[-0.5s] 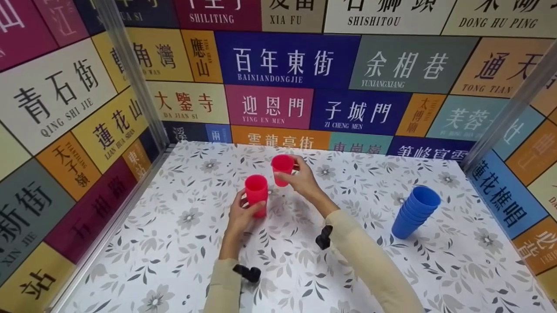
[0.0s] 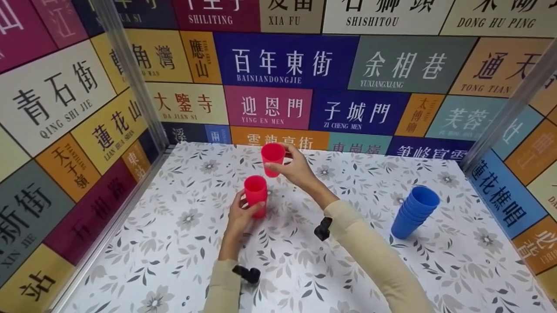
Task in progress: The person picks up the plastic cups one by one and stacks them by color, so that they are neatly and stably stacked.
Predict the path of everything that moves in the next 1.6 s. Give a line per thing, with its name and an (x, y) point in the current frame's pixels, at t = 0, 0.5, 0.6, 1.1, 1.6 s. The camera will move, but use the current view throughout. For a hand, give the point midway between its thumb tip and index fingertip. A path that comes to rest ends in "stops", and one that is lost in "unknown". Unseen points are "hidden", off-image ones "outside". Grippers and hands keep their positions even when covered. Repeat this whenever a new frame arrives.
red plastic cup: (272, 160) (261, 161) (259, 162) (256, 171) (257, 180)
right hand: (276, 151) (265, 152) (262, 154) (259, 161) (261, 172)

